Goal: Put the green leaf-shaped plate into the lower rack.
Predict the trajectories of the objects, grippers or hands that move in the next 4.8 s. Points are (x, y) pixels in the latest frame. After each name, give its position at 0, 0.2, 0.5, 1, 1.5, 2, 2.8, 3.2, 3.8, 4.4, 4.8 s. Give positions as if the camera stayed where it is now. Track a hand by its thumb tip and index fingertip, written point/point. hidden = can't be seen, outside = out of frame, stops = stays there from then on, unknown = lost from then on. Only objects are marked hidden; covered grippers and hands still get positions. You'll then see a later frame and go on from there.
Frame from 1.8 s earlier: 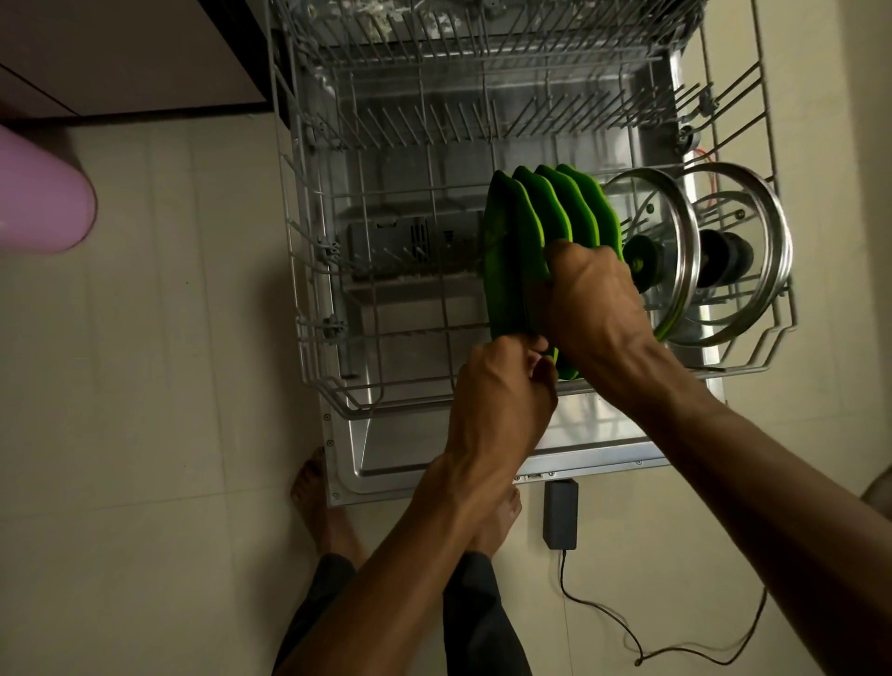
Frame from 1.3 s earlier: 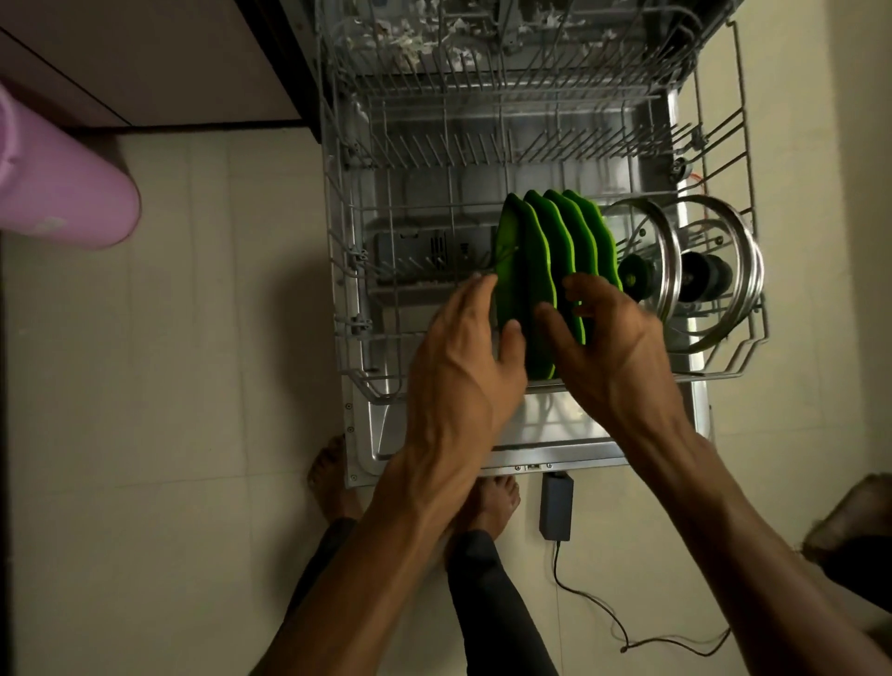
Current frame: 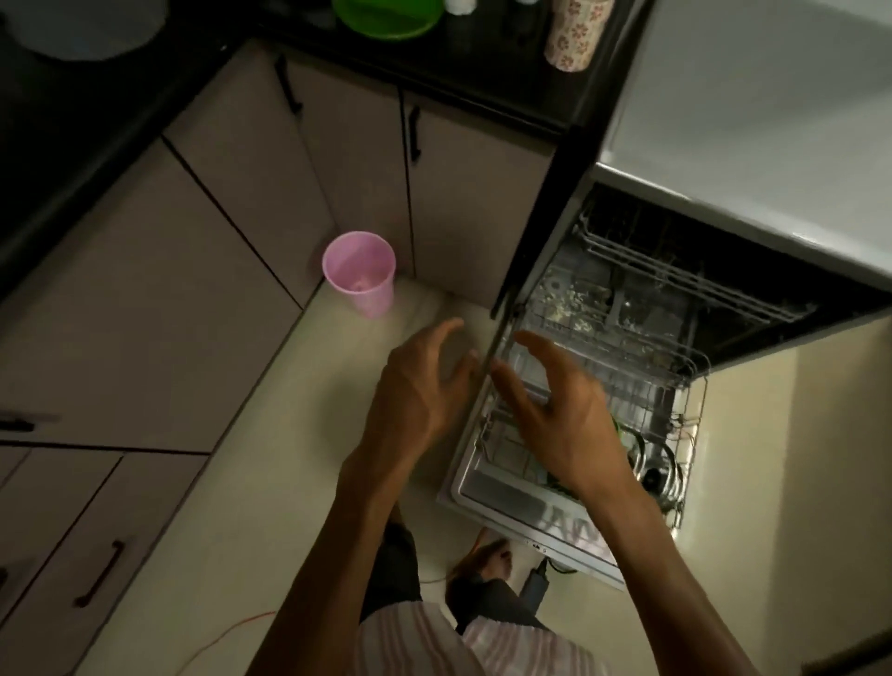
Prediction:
round green plate: (389, 8) (389, 8) (389, 8) (389, 8) (389, 8) (389, 8) (382, 16) (387, 58) (386, 169) (373, 287) (431, 341)
left hand: (470, 346)/(453, 308) (391, 288)/(375, 249) (319, 247)/(306, 211) (304, 197)/(296, 171) (320, 65)/(309, 50) outside outside (330, 43)/(340, 29) (331, 128)/(342, 106) (343, 280)/(350, 248) (414, 359)/(427, 327)
right hand: (488, 363)/(508, 323) (400, 309)/(428, 273) (324, 244)/(361, 210) (287, 166)/(328, 137) (323, 32)/(355, 27) outside/(380, 5) (401, 34)/(401, 42) (420, 86)/(426, 80) (422, 188)/(402, 190) (389, 308)/(375, 329) (453, 384)/(433, 380)

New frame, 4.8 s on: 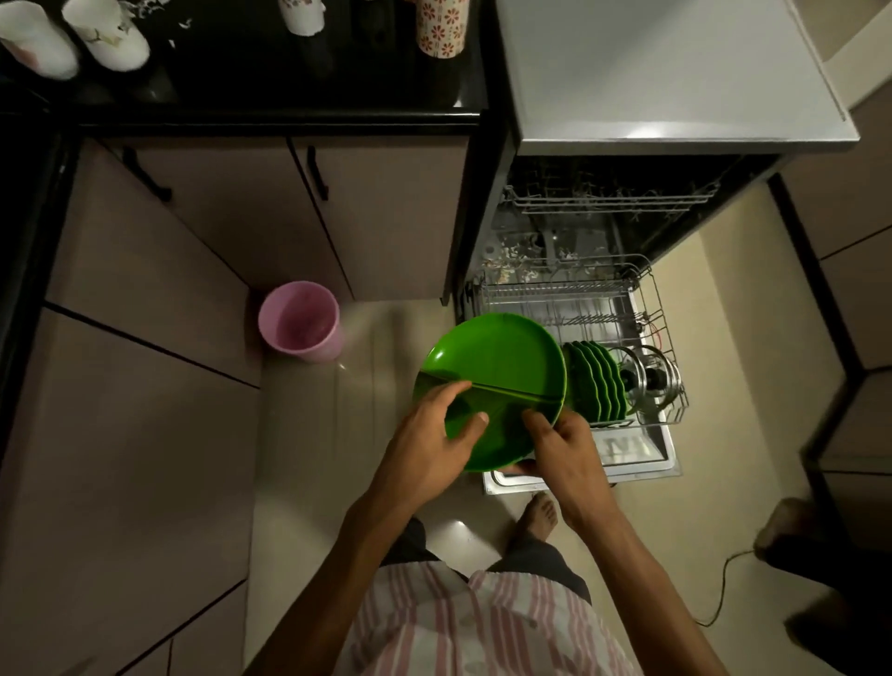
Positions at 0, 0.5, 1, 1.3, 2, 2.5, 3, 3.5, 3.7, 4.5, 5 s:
round green plate: (492, 390) (666, 418) (641, 400) (617, 389) (590, 381) (576, 384) stops
left hand: (492, 417)/(480, 378) (685, 496)/(658, 438) (652, 446)/(639, 419) (624, 434)/(620, 411) (606, 414)/(601, 411) (592, 414)/(592, 414) (588, 412)/(590, 413) (589, 409)/(574, 381) (594, 402)/(579, 372) (608, 395)/(575, 353) (564, 378)/(509, 331)
right hand: (537, 420)/(519, 427) (694, 437)/(689, 423) (655, 411)/(657, 397) (629, 400)/(633, 385) (599, 387)/(602, 378) (588, 389)/(587, 378) (584, 389)/(590, 379) (590, 392)/(598, 383) (604, 387)/(608, 378) (648, 360)/(632, 347) (582, 363)/(560, 331)

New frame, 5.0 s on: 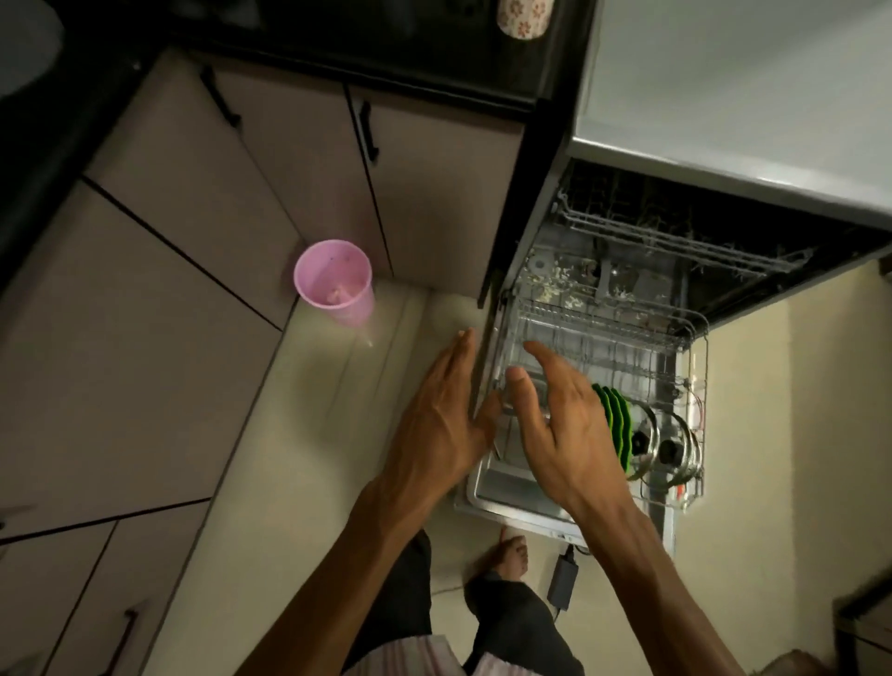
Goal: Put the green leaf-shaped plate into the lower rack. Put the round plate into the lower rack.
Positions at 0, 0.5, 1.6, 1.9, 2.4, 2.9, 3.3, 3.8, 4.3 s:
grey speckled plate: (17, 39) (17, 39) (17, 39) (17, 39) (17, 39) (17, 39) outside (1, 90) outside
left hand: (503, 386)/(463, 319) (322, 309)/(268, 237) (56, 49)/outside outside outside outside outside outside outside
right hand: (513, 369)/(520, 336) (289, 253)/(325, 219) (42, 5)/(92, 45) outside outside (4, 18)/(41, 17) (36, 21)/(70, 28) (11, 21)/(18, 29) outside

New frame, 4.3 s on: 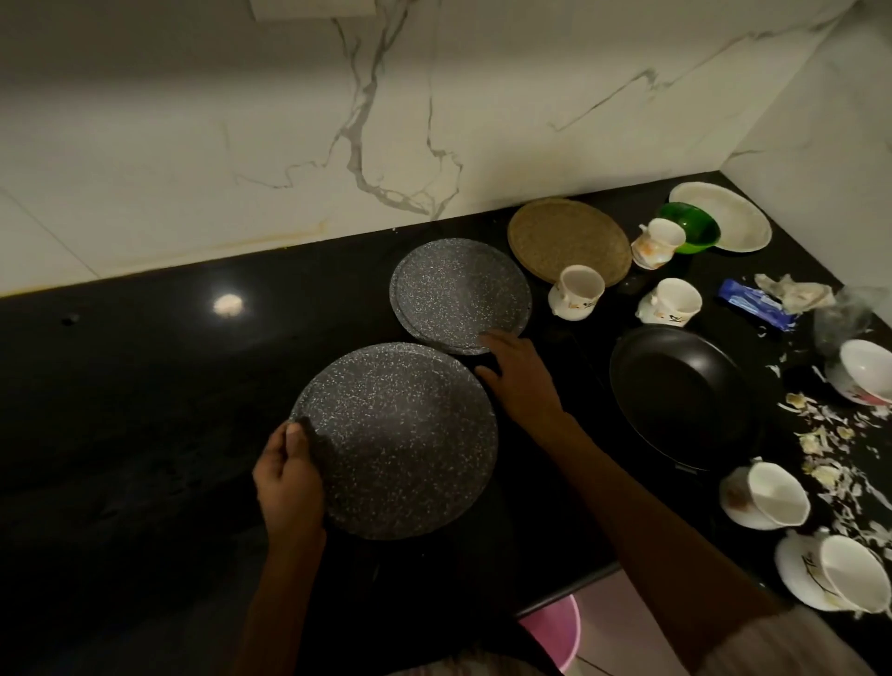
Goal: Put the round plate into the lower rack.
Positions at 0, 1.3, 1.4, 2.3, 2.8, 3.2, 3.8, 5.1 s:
grey speckled plate: (393, 440) (399, 484) (396, 506) hidden hidden hidden hidden hidden
grey speckled plate: (460, 295) (423, 384) (419, 418) (422, 434) (421, 433) (421, 432) (424, 456) hidden
tan speckled plate: (569, 243) (569, 243) (569, 243) (569, 243) (541, 248) (456, 271) (432, 290) (432, 455)
left hand: (293, 425)/(291, 413) (322, 424)/(339, 417) (318, 417)/(337, 416) (337, 405)/(357, 415) (339, 403)/(355, 409) (337, 404)/(355, 412) (338, 421)/(354, 414) (358, 415)/(364, 421)
right hand: (481, 366)/(482, 341) (408, 460)/(414, 447) (404, 509)/(413, 493) (508, 277)/(520, 262) (471, 293)/(483, 270) (438, 333)/(439, 319) (430, 349)/(430, 332) (402, 557)/(406, 546)

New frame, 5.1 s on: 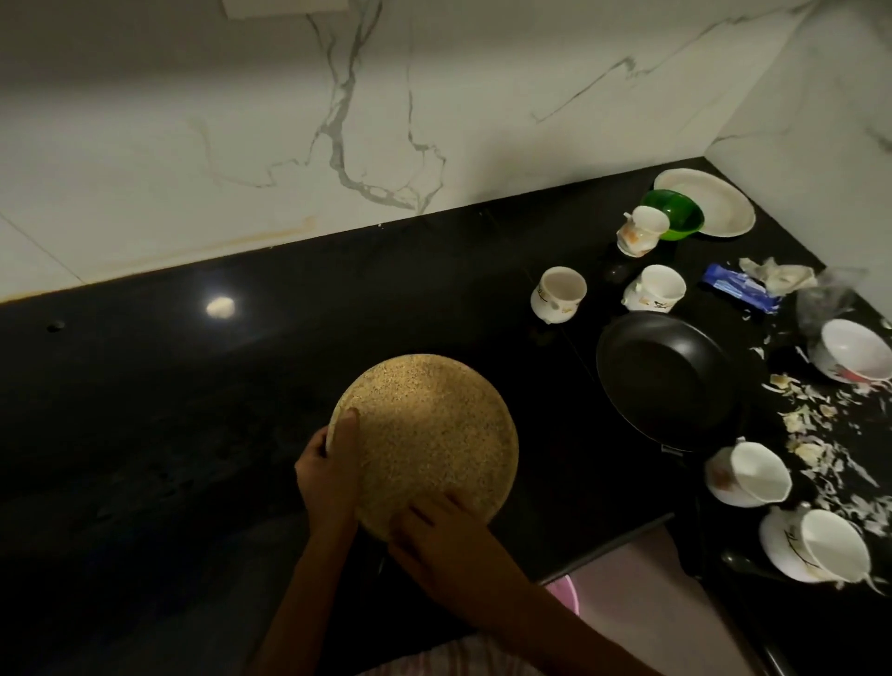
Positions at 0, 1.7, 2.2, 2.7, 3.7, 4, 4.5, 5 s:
tan speckled plate: (424, 447) (500, 336) (499, 338) (498, 339) (488, 443) (490, 454) (612, 490) outside
white plate: (708, 202) (706, 187) (702, 160) (695, 118) (470, 373) (467, 378) (487, 467) (499, 643)
left hand: (348, 410)/(355, 417) (390, 352)/(377, 372) unknown
right hand: (395, 547)/(400, 537) (721, 221)/(735, 225) unknown

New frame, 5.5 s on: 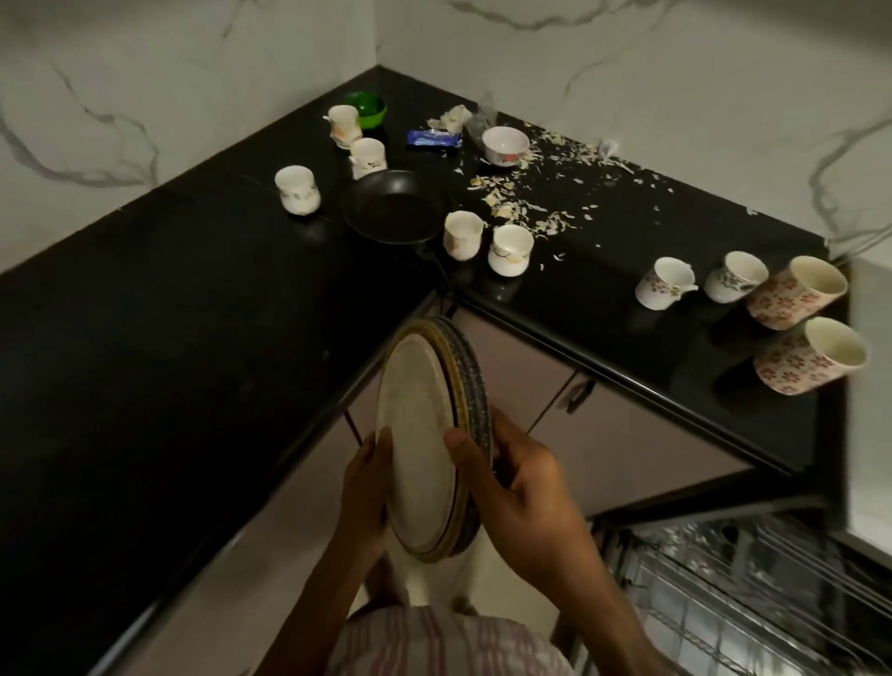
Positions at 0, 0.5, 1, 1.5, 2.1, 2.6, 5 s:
grey speckled plate: (481, 418) (604, 553) outside outside outside outside hidden
grey speckled plate: (471, 418) (591, 550) outside outside outside outside hidden
tan speckled plate: (459, 418) (571, 538) outside outside outside outside hidden
white plate: (417, 442) (515, 562) outside outside outside outside hidden
left hand: (396, 429)/(404, 428) (478, 546)/(468, 524) (464, 657)/(476, 634) outside outside outside unknown
right hand: (456, 435)/(446, 415) (612, 608)/(587, 581) outside outside outside outside unknown

